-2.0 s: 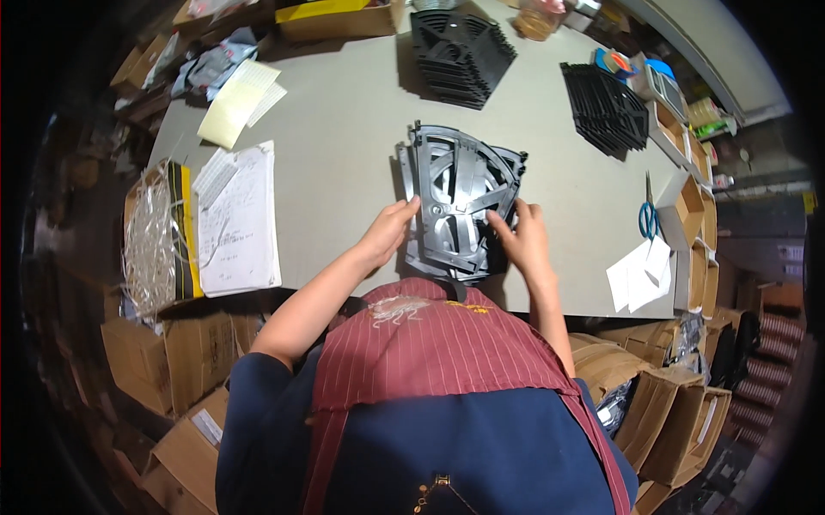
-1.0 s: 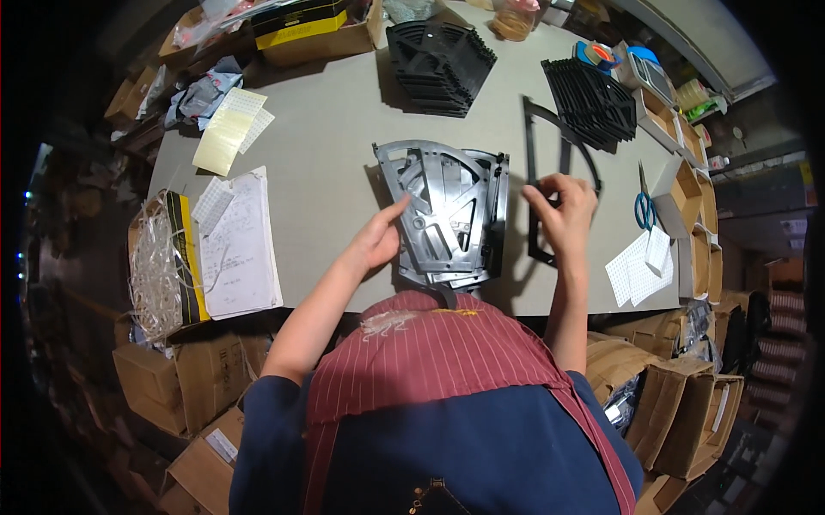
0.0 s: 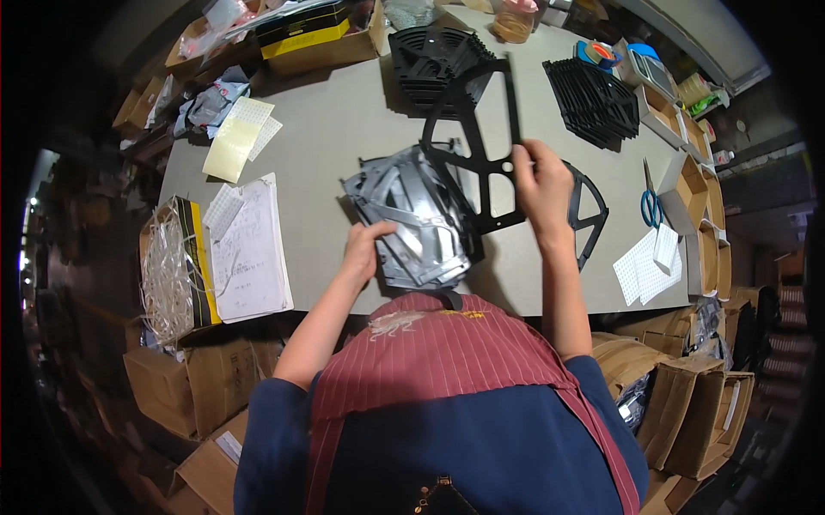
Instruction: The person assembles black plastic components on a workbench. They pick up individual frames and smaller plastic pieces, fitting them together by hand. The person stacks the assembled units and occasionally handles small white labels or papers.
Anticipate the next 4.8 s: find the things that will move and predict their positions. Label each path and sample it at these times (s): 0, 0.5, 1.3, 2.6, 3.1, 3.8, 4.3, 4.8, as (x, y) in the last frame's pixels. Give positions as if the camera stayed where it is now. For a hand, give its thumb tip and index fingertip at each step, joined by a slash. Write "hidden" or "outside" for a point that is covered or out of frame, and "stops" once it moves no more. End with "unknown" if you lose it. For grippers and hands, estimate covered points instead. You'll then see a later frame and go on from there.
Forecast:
bundle of black plastic fan-shaped frames: (412, 216) (328, 220) (350, 235) (341, 240) (339, 242) (357, 207) (338, 227) (385, 218)
black plastic fan-shaped frame: (477, 144) (474, 188) hidden hidden hidden hidden hidden hidden
black plastic fan-shaped frame: hidden (333, 208) (470, 197) hidden hidden hidden hidden hidden
black plastic fan-shaped frame: hidden hidden (373, 216) (482, 193) stops
black plastic fan-shaped frame: hidden hidden hidden (458, 175) (578, 185) (566, 210) hidden hidden
black plastic fan-shaped frame: hidden hidden hidden hidden hidden (371, 207) (579, 177) (554, 209)
left hand: (390, 227)/(391, 221) (303, 243)/(307, 233) (321, 250)/(322, 240) (318, 255)/(318, 241) (314, 259)/(314, 246) (324, 210)/(330, 201) (296, 227)/(307, 218) (338, 195)/(361, 202)
right hand: (519, 149)/(520, 148) (411, 195)/(416, 190) (498, 192)/(511, 188) (459, 181)/(439, 196) (543, 196)/(559, 185) (438, 197)/(446, 188) (619, 189)/(617, 192) (565, 196)/(578, 180)

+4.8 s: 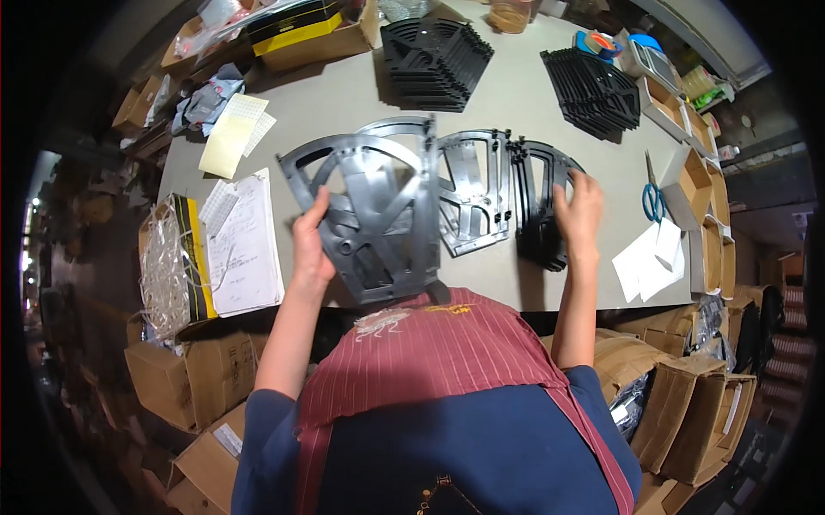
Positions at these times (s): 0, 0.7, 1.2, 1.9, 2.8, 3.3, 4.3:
bundle of black plastic fan-shaped frames: (371, 212) (377, 211) (339, 222) (303, 218) (308, 218) (339, 217) (315, 221)
black plastic fan-shaped frame: (361, 212) (351, 206) (378, 169) (450, 192) (456, 184) (422, 191) (421, 188)
black plastic fan-shaped frame: hidden hidden hidden (311, 214) (315, 214) (343, 211) (320, 206)
left hand: (324, 191)/(346, 198) (324, 214)/(359, 210) (299, 222)/(312, 215) (259, 229)/(268, 222) (258, 229)/(269, 223) (278, 209)/(293, 203) (252, 216)/(272, 206)
right hand: (558, 187)/(572, 170) (352, 255)/(364, 221) (435, 169)/(434, 147) (496, 179)/(502, 176) (496, 169)/(509, 176) (438, 169)/(458, 174) (387, 181)/(403, 187)

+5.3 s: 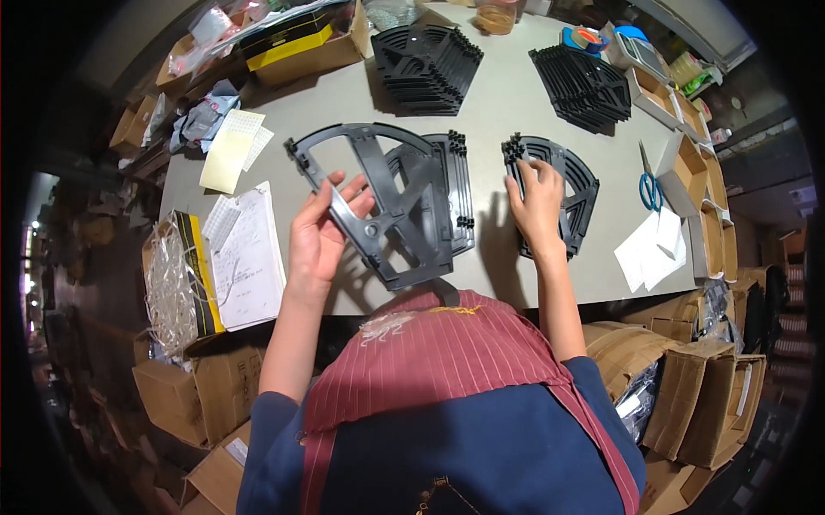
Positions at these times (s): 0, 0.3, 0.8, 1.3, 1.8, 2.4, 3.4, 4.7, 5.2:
bundle of black plastic fan-shaped frames: (380, 206) (398, 200) hidden hidden hidden hidden hidden hidden hidden
black plastic fan-shaped frame: (380, 200) (397, 197) (571, 185) (556, 186) stops
black plastic fan-shaped frame: hidden hidden (343, 209) (364, 152) (413, 202) (437, 186) stops
thick bundle of black plastic fan-shaped frames: hidden hidden hidden hidden hidden hidden (324, 405) (310, 299) (356, 179)
left hand: (323, 184)/(342, 178) (325, 186)/(355, 181) (279, 205)/(298, 196) (362, 170)/(373, 154) (285, 241)/(285, 226) (288, 399)/(285, 398) (327, 408)/(329, 416) (217, 374)/(187, 314) (252, 211)/(301, 192)
right hand: (512, 179)/(521, 164) (461, 185)/(468, 178) (609, 191)/(614, 187) (389, 222)/(394, 183) (464, 194)/(462, 188) (482, 171)/(499, 172) (396, 174)/(381, 171) (406, 132)/(342, 194) (451, 209)/(408, 175)

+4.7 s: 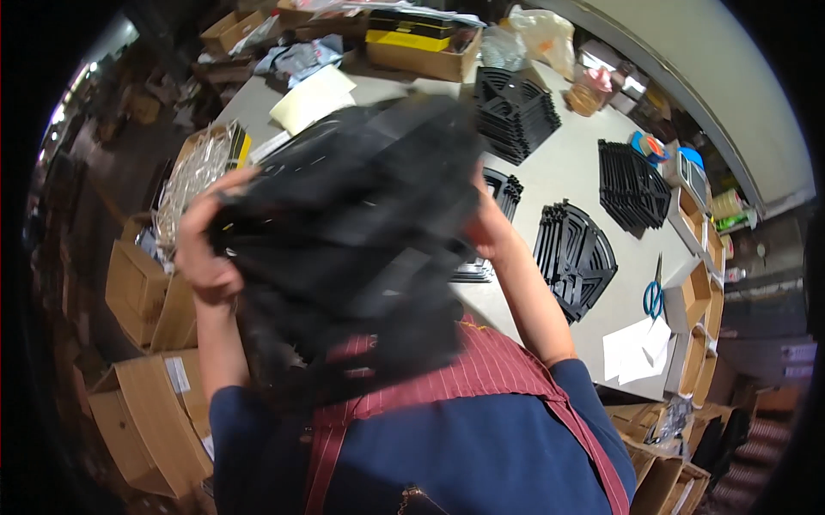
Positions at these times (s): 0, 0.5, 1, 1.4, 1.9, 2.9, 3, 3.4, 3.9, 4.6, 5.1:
thick bundle of black plastic fan-shaped frames: (348, 245) (427, 171) (360, 211) (342, 235) (346, 229) stops
clear plastic tie strip: hidden (401, 174) (322, 213) (308, 223) (302, 231) (309, 230) (310, 230) (300, 210) (307, 235) (281, 218) (110, 176)
left hand: (233, 259)/(235, 191) (333, 147)/(378, 157) (325, 213)/(308, 222) (297, 224)/(302, 224) (297, 229)/(294, 216) (302, 237)/(311, 227) (304, 236)/(311, 227) (286, 206)/(294, 205) (301, 243)/(297, 232) (268, 207)/(262, 208) (95, 174)/(90, 183)
right hand: (488, 153)/(414, 175) (494, 231)/(467, 190) (398, 233)/(388, 201) (370, 219)/(362, 178) (317, 229)/(309, 220) (316, 227)/(312, 212) (316, 227)/(313, 214) (320, 225)/(319, 222) (322, 231)/(314, 223) (327, 217)/(323, 210) (333, 217)/(325, 211)

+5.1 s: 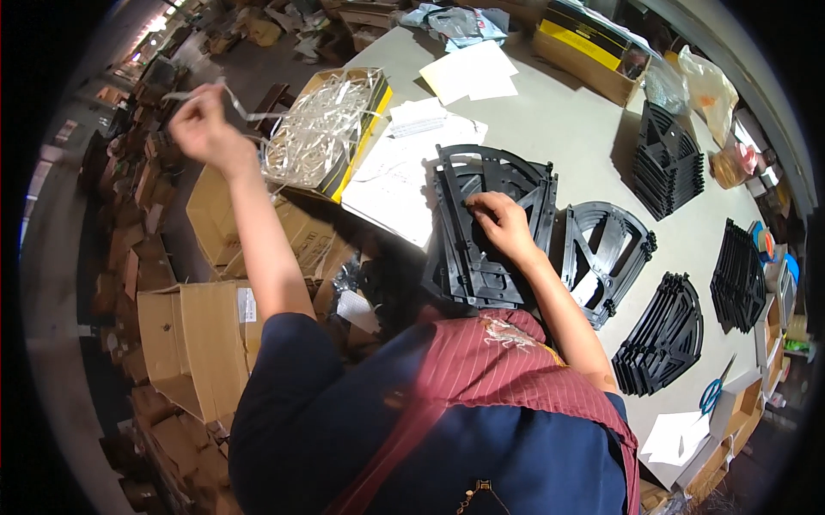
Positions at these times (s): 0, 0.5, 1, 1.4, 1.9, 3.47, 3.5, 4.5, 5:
thick bundle of black plastic fan-shaped frames: (492, 228) (492, 228) (489, 229) (483, 237) (496, 218) (566, 243) (565, 242) (438, 169) (503, 211)
black plastic fan-shaped frame: hidden hidden hidden hidden hidden (568, 235) (567, 234) (589, 250) (601, 256)
black plastic fan-shaped frame: hidden hidden hidden hidden hidden hidden hidden (456, 150) (536, 200)
left hand: (208, 92)/(200, 101) (331, 165)/(331, 142) (440, 222)/(440, 231) (434, 232)/(437, 237) (439, 209)/(468, 203) (514, 205)/(536, 206) (517, 208)/(539, 209) (356, 175)/(380, 158) (436, 186)/(464, 180)
right hand: (480, 212)/(473, 203) (569, 229)/(567, 211) (527, 231)/(559, 215) (530, 255)/(548, 222) (556, 215)/(591, 179) (648, 295)/(662, 282) (636, 285)/(649, 268) (628, 268)/(636, 268) (629, 262)/(639, 264)

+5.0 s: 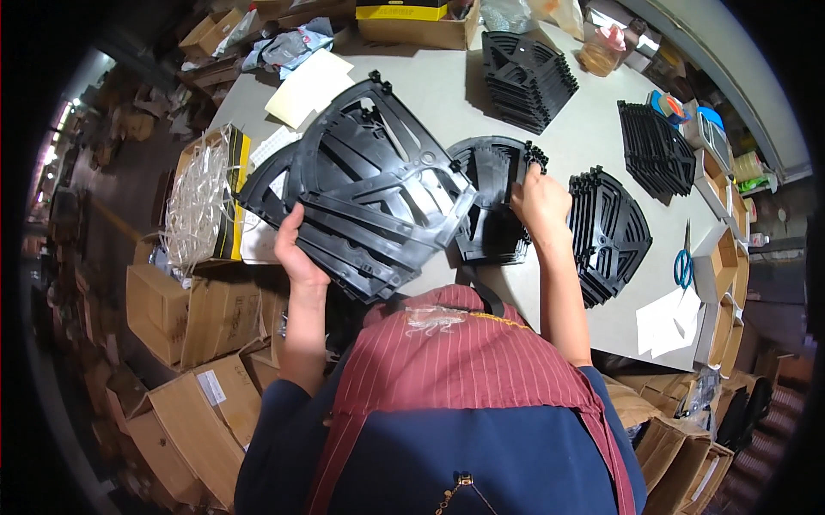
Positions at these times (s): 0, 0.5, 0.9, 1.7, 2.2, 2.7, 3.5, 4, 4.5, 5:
thick bundle of black plastic fan-shaped frames: (355, 200) (383, 202) (332, 199) (362, 223) (352, 215) (385, 209) (426, 217) (438, 208) (458, 224) (386, 224)
black plastic fan-shaped frame: (490, 193) (497, 172) hidden hidden hidden hidden hidden hidden hidden hidden
black plastic fan-shaped frame: (380, 174) (411, 174) (426, 183) (495, 188) (495, 188) (495, 188) hidden hidden hidden hidden
black plastic fan-shaped frame: hidden hidden hidden (412, 194) (578, 164) (623, 234) (629, 237) hidden hidden hidden
black plastic fan-shaped frame: hidden hidden hidden hidden hidden hidden (515, 208) (624, 239) (635, 241) (635, 241)
black plastic fan-shaped frame: hidden hidden hidden hidden hidden hidden (421, 209) (426, 203) (460, 198) (388, 129)
left hand: (294, 208)/(317, 189) (316, 208)/(343, 194) (285, 209)/(306, 192) (314, 196)/(345, 193) (304, 199)/(336, 196) (327, 181)/(365, 184) (363, 176)/(408, 179) (368, 162)/(418, 171) (395, 172)/(442, 185) (349, 200)/(363, 185)
right hand: (521, 185)/(533, 182) (496, 169)/(502, 181) (482, 183)/(486, 198) (471, 179)/(467, 184) (523, 162)/(539, 158) (599, 222)/(607, 208) (584, 193)/(590, 185) (661, 255)/(667, 248) (441, 242)/(460, 215) (423, 173)/(437, 160)

